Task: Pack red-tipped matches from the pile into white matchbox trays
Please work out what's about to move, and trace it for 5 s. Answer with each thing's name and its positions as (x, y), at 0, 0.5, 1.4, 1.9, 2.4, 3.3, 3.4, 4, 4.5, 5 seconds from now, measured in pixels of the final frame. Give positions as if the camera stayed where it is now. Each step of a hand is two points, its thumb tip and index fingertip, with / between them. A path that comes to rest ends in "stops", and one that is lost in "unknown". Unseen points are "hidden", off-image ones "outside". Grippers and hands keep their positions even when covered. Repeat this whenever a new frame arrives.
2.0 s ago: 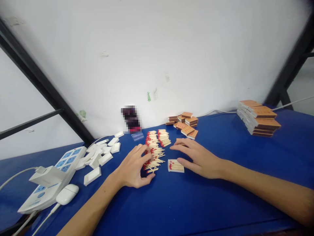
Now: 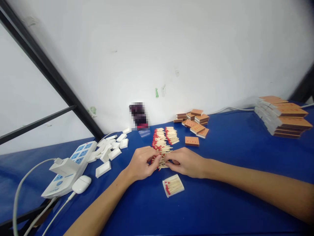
left hand: (160, 156)/(159, 161) (161, 161)/(166, 156) (161, 157)/(164, 158) (143, 140)/(146, 143) (145, 187)/(147, 172) (155, 164)/(156, 163) (154, 166)/(156, 162) (158, 172)/(159, 171) stops
right hand: (168, 165)/(167, 167) (170, 161)/(171, 164) (172, 161)/(175, 164) (173, 161)/(176, 164) (175, 167)/(176, 170) (173, 168)/(173, 170) (174, 168)/(174, 170) stops

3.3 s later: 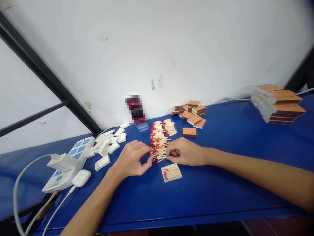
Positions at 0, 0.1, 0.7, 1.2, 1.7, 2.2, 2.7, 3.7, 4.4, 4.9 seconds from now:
left hand: (152, 155)/(154, 154) (152, 157)/(153, 154) (155, 162)/(157, 162) (155, 163)/(158, 164) (155, 163)/(159, 163) (156, 162)/(158, 162) (155, 163)/(158, 163) (150, 160)/(153, 162) (152, 161)/(154, 162) (152, 162)/(156, 162)
right hand: (170, 158)/(170, 160) (171, 158)/(171, 160) (171, 158)/(172, 160) (172, 159)/(171, 160) (173, 159)/(170, 161) (173, 158)/(169, 160) (172, 158)/(169, 160) (168, 161)/(171, 161) (172, 181)/(171, 164) (177, 193)/(172, 172)

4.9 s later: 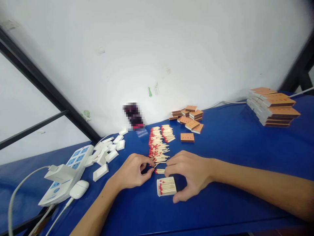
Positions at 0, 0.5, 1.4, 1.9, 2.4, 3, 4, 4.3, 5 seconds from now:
left hand: (151, 171)/(154, 170) (152, 170)/(155, 170) (153, 168)/(156, 172) (150, 161)/(154, 162) (148, 164)/(151, 164) (151, 171)/(150, 170) (150, 168)/(152, 168) stops
right hand: (176, 205)/(171, 181) (167, 167)/(164, 170) (168, 167)/(163, 168) (169, 168)/(165, 169) (170, 168)/(166, 171) (169, 169)/(166, 171) (170, 163)/(166, 165) (170, 163)/(165, 165) (170, 165)/(170, 168)

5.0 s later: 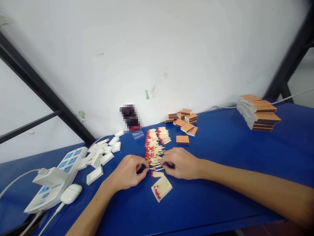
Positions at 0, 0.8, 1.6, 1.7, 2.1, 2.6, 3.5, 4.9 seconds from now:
left hand: (145, 169)/(148, 171) (151, 168)/(152, 169) (148, 169)/(151, 170) (149, 169)/(152, 170) (147, 167)/(149, 168) (147, 169)/(148, 169) (148, 167)/(154, 166) (145, 172)/(154, 170)

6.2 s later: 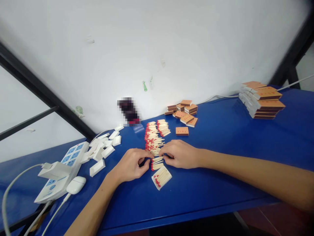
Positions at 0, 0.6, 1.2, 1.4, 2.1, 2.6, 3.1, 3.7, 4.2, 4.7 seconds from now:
left hand: (147, 162)/(154, 160) (146, 165)/(154, 162) (149, 167)/(154, 165) (153, 169)/(156, 163) (152, 164)/(154, 163) (153, 163)/(154, 163) stops
right hand: (166, 158)/(165, 161) (164, 159)/(164, 163) (161, 166)/(163, 162) (161, 167)/(163, 162) (161, 165)/(163, 162) (162, 162)/(164, 162) stops

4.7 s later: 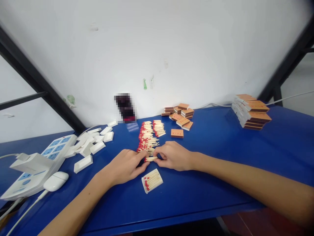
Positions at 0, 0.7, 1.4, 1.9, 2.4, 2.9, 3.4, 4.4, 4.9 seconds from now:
white matchbox tray with matches: (152, 181) (152, 181) (153, 176) (154, 172) (153, 170) (154, 168) stops
small bunch of red-tipped matches: (151, 159) (152, 159) (153, 174) (155, 171) (154, 169) (154, 168) stops
left hand: (147, 163)/(146, 160) (148, 163)/(144, 163) (150, 184)/(147, 176) (150, 178)/(149, 174) (150, 178)/(149, 171) (150, 176)/(145, 170) (149, 176)/(146, 170) (148, 174)/(148, 171) (142, 160)/(143, 159)
right hand: (156, 161)/(157, 162) (158, 162)/(159, 163) (161, 177)/(162, 176) (164, 170)/(164, 173) (161, 172)/(154, 173) (160, 174)/(153, 175) (159, 172)/(153, 172) (159, 174)/(154, 173) (161, 174)/(148, 163)

